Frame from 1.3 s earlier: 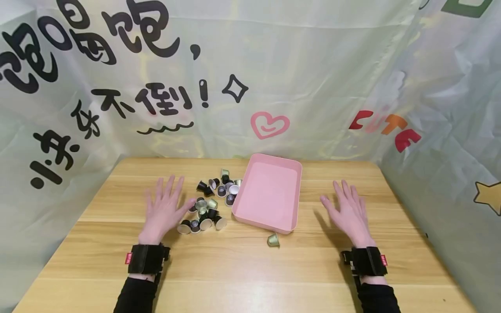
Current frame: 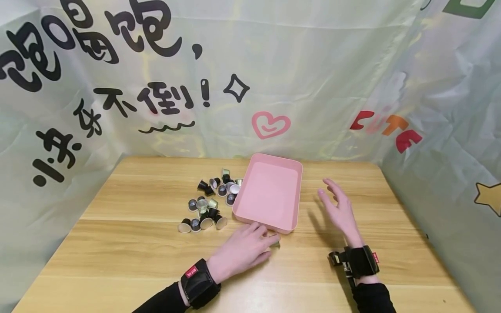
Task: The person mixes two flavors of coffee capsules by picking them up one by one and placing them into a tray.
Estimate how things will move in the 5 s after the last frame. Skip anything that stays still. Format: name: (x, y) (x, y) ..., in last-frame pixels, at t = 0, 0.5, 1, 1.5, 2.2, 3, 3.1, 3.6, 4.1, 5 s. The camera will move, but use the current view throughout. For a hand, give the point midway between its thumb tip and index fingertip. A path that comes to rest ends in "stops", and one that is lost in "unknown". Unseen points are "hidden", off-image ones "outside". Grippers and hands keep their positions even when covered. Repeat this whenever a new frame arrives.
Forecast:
light green coffee capsule: (276, 243) (272, 237) (266, 237) (258, 236) (251, 207) (253, 201) (253, 202) (254, 215) stops
left hand: (280, 247) (281, 245) (271, 252) (267, 244) (261, 213) (262, 203) (262, 202) (247, 199) (214, 195) (203, 190)

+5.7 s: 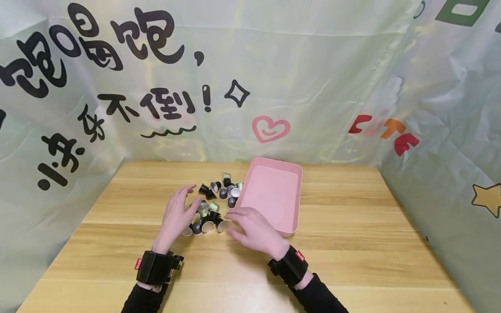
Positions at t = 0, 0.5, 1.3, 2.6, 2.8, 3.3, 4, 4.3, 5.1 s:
black coffee capsule: (222, 225) (221, 226) (221, 227) (221, 229) (221, 228) (231, 216) (251, 190) (263, 181) (267, 188)
right hand: (229, 225) (224, 231) (224, 235) (226, 234) (228, 233) (234, 222) (253, 194) (262, 185) (271, 190)

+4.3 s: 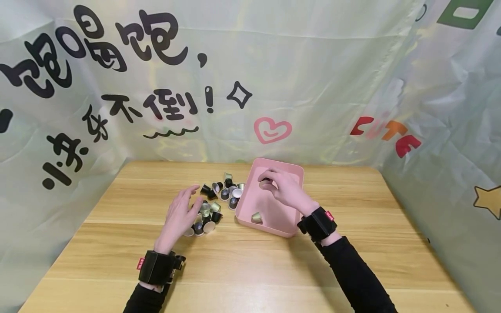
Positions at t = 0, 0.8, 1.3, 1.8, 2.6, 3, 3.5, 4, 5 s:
black coffee capsule: (267, 182) (270, 189) (271, 192) (261, 181) stops
left hand: (203, 193) (204, 195) (205, 196) (209, 200) (222, 213) (222, 217) (222, 217) (223, 218) (221, 223)
right hand: (264, 186) (273, 191) (275, 194) (272, 192) (283, 204) stops

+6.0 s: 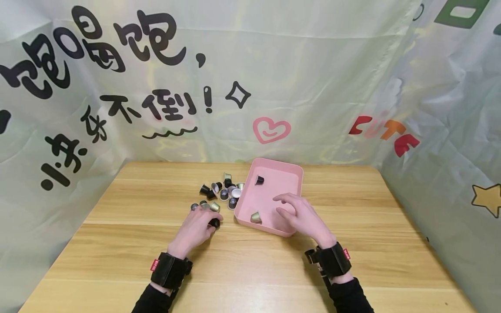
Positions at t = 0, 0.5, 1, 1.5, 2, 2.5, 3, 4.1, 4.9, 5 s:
black coffee capsule: (214, 223) (216, 222) (216, 221) (215, 221) (215, 220) (215, 218) (216, 213) (243, 205) (244, 214) (244, 214)
left hand: (222, 226) (223, 225) (223, 223) (223, 221) (223, 221) (223, 218) (224, 211) (253, 204) (223, 198) (218, 197)

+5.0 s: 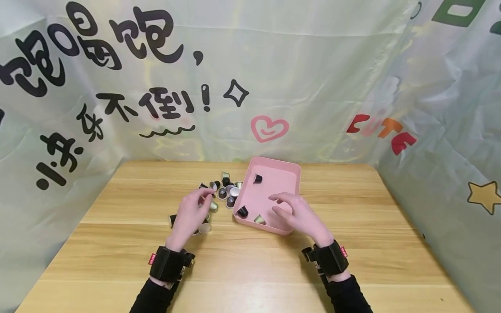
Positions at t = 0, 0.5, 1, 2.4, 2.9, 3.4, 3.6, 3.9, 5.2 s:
black coffee capsule: (204, 227) (204, 227) (204, 227) (205, 228) (212, 225) (228, 215) (235, 207) (250, 202) (271, 209)
left hand: (216, 196) (204, 194) (193, 193) (187, 192) (188, 193) stops
right hand: (275, 205) (261, 211) (237, 218) (209, 229) (214, 228) (228, 217) (235, 210) (249, 203) (272, 206)

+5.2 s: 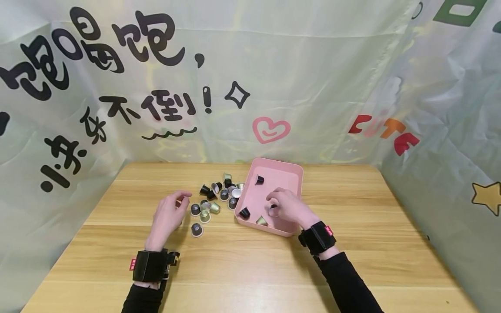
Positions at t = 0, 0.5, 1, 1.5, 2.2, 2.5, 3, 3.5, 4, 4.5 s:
black coffee capsule: (180, 222) (180, 222) (180, 222) (180, 222) (180, 222) (180, 222) (181, 222) (179, 215) (179, 211) (181, 201)
left hand: (192, 197) (194, 199) (192, 199) (192, 206) (189, 218) (186, 224) (186, 227) (187, 219) (187, 212) (189, 198)

